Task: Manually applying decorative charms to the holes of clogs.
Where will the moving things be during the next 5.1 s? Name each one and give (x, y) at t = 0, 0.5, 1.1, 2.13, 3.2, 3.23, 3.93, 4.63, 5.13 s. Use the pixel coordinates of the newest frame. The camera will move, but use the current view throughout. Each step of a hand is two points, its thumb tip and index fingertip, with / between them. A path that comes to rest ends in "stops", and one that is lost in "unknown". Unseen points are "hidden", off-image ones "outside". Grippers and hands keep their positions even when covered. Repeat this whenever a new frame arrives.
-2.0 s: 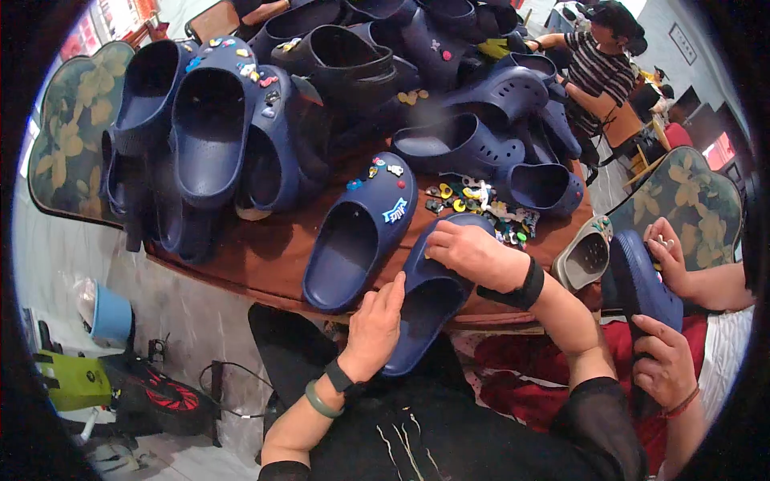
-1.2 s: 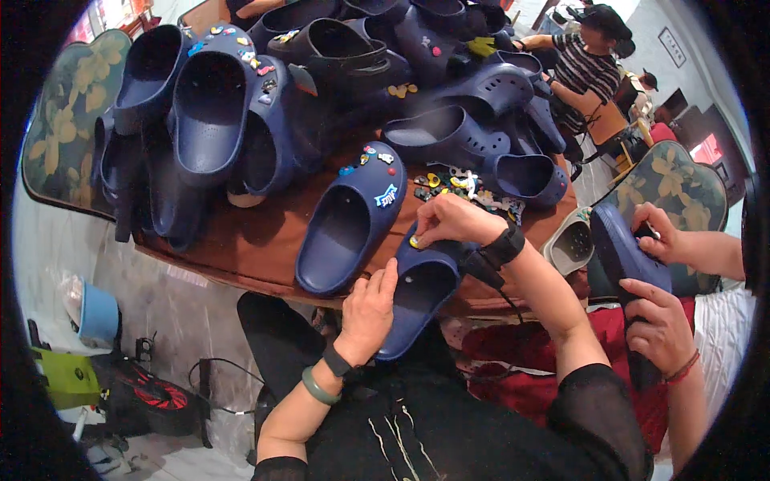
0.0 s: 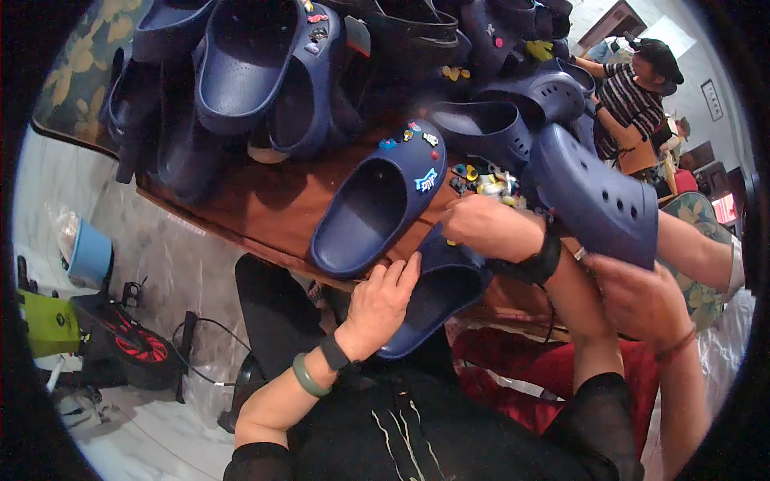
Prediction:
navy clog with round yellow charms: (436, 286) (434, 288) (434, 286) (431, 262) (429, 268) stops
pale yellow disc charm: hidden hidden hidden (510, 229) (457, 205) (459, 205) (458, 208) (460, 203) (454, 210)
left hand: (397, 289)/(416, 255) (394, 286)/(415, 251) (378, 287)/(405, 255) (380, 284)/(393, 242) (384, 280)/(396, 242) (384, 279)/(396, 242) (387, 283)/(397, 245) (402, 265)/(417, 213) (392, 283)/(408, 228)
right hand: (460, 238)/(458, 235) (455, 244)/(451, 232) (455, 244)/(442, 224) (492, 234)/(494, 225) (466, 221)/(448, 209) (467, 221)/(449, 209) (473, 222)/(448, 212) (445, 206)/(450, 196) (488, 191)/(502, 182)

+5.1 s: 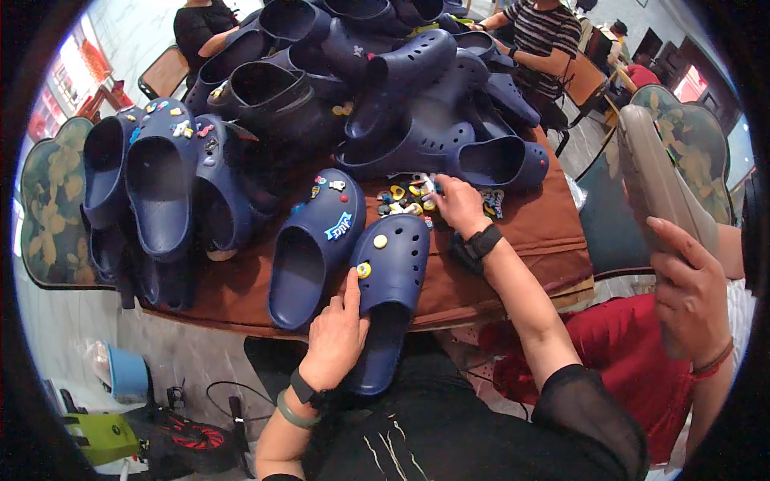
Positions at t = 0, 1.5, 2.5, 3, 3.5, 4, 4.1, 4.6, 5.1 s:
white long-eared puppy charm: (430, 184) (404, 264) (412, 263) stops
small pink and blue charm: hidden hidden (424, 217) (411, 234) stops
small dark charm: hidden hidden hidden hidden hidden (454, 241) (455, 241) (402, 224) (399, 225)
right hand: (428, 197)/(439, 182) (412, 267)/(429, 266) (432, 226)/(430, 224) (426, 249)/(415, 238) (480, 218)/(478, 213) (452, 249)/(449, 237) (458, 246)/(453, 237) (403, 218)/(404, 217) (398, 235)/(398, 212)

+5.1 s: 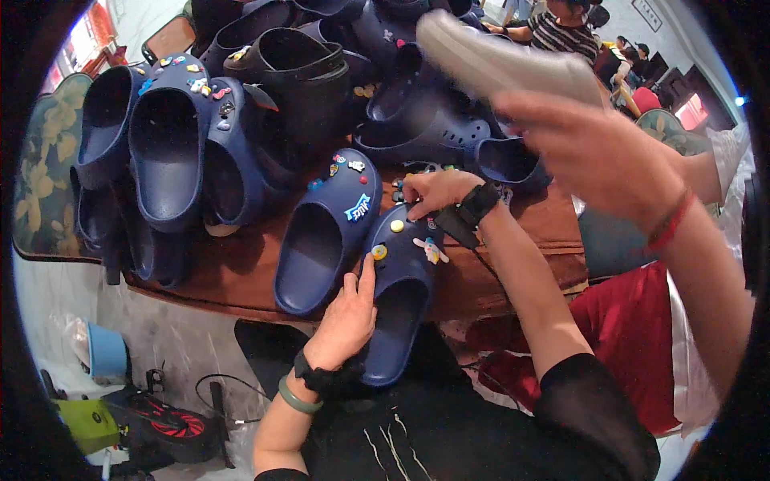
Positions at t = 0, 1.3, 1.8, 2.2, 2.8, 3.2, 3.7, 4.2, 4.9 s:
navy clog with round yellow charms: (398, 289) (568, 246) (560, 244) stops
navy clog with Alice banner and small charms: (326, 231) (337, 213) (316, 205) (305, 216) stops
navy clog with red round charm: (511, 161) (511, 161) (515, 168) (386, 264) (390, 283) (389, 281) (392, 280) (386, 281) (392, 264)
blue Alice banner charm: hidden (480, 222) (480, 222) (480, 222) (464, 216) (430, 262) (420, 265) (418, 267) (424, 270)
left hand: (368, 307)/(366, 256) (344, 282)/(308, 238) (302, 274)/(275, 235) (387, 308)/(373, 253) (366, 305)/(362, 270) (366, 306)/(358, 271) (368, 308)/(359, 272) (364, 308)/(359, 272) (421, 348)/(418, 284)
right hand: (410, 223)/(409, 201) (616, 230)/(573, 230) (568, 179)/(570, 136) (430, 303)/(434, 260) (465, 225)/(463, 216) (429, 280)/(430, 265) (423, 284)/(429, 280) (417, 271)/(427, 263) (483, 241)/(488, 236)

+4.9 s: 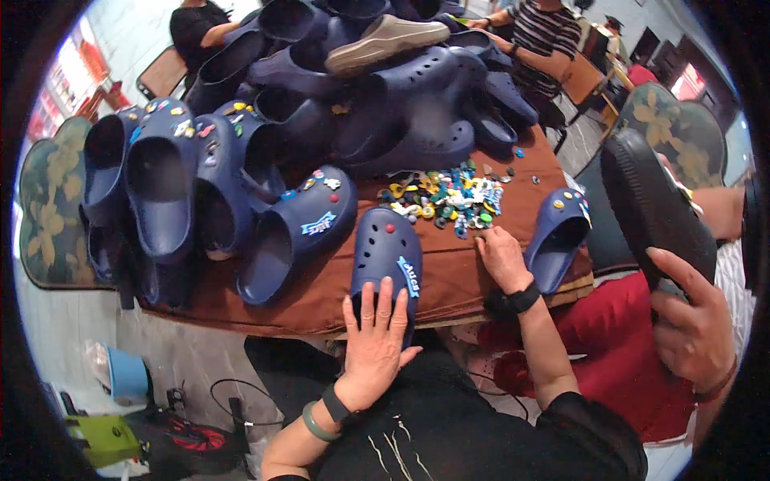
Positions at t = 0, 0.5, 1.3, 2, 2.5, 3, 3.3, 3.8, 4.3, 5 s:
olive green charm: (479, 237) (355, 267) stops
white and yellow character charm: hidden hidden (431, 207) (387, 219) (368, 233) (357, 245) (363, 246) (365, 244) (368, 247) (368, 241)
right hand: (475, 244)/(479, 237) (362, 262)/(367, 258) (431, 210)/(430, 204) (406, 213)/(403, 213) (400, 231)/(381, 225) (384, 241)/(369, 238) (387, 239)/(369, 237) (389, 262)/(385, 252) (377, 250)/(365, 222) (465, 202)/(464, 196)

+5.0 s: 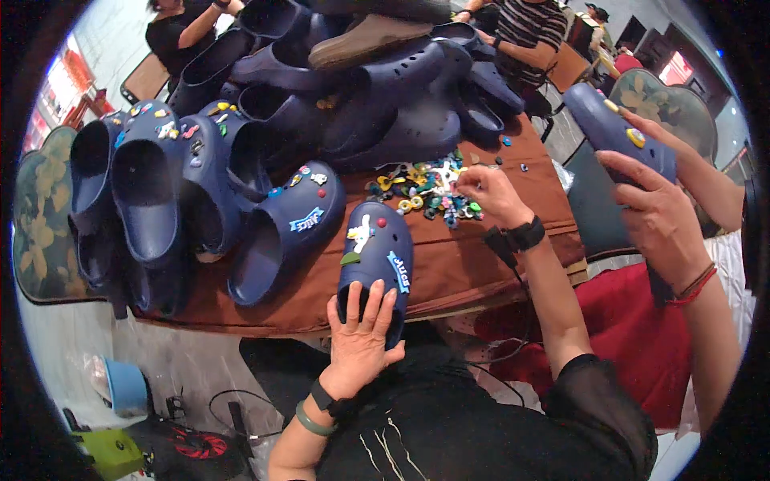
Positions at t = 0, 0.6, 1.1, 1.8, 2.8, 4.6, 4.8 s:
navy clog with red round charm: (375, 271) (375, 271) (374, 271) (380, 271) (376, 271) (497, 276) (483, 262)
small teal charm: (457, 184) (420, 228) (402, 229) (398, 238) (395, 238) hidden hidden
right hand: (457, 192)/(455, 185) (426, 234)/(425, 224) (414, 239)/(406, 227) (410, 258)/(401, 243) (422, 254)/(397, 242) (508, 218)/(494, 198) (466, 228)/(459, 218)

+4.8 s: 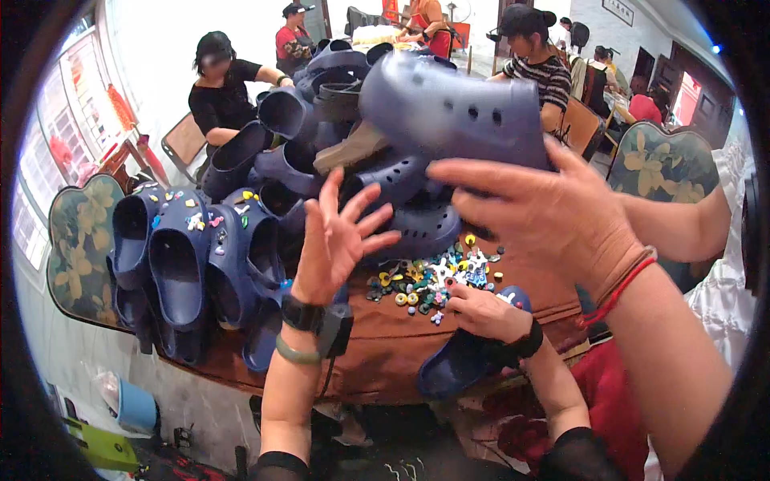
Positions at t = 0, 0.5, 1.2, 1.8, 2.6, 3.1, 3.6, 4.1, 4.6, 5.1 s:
navy clog with red round charm: (472, 351) (478, 341) (515, 313) stops
plain navy clog: (391, 183) (400, 178) (377, 256) (294, 362) (344, 365) (368, 368) (374, 370) (372, 373) (367, 368) (365, 368)
small green and white figure charm: hidden hidden hidden (424, 360) (438, 355) (371, 343) (350, 362) (342, 364) stops
pale yellow ring charm: hidden hidden hidden hidden hidden hidden hidden (413, 296) (414, 292) (349, 334)
left hand: (303, 194)/(350, 171) (376, 220)/(361, 214) (328, 296)/(330, 297) (305, 430)/(295, 415) (338, 418)/(336, 409) (383, 426)/(375, 387) (392, 416)/(385, 381) (356, 397)/(372, 375) (378, 397)/(394, 373) (382, 389)/(398, 367)
right hand: (454, 320)/(447, 312) (471, 315)/(463, 312) (449, 323)/(440, 317) (428, 367)/(421, 355) (439, 360)/(442, 349) (383, 347)/(380, 338) (374, 365)/(368, 361) (427, 306)/(422, 296) (420, 295)/(420, 293) (378, 326)/(370, 321)

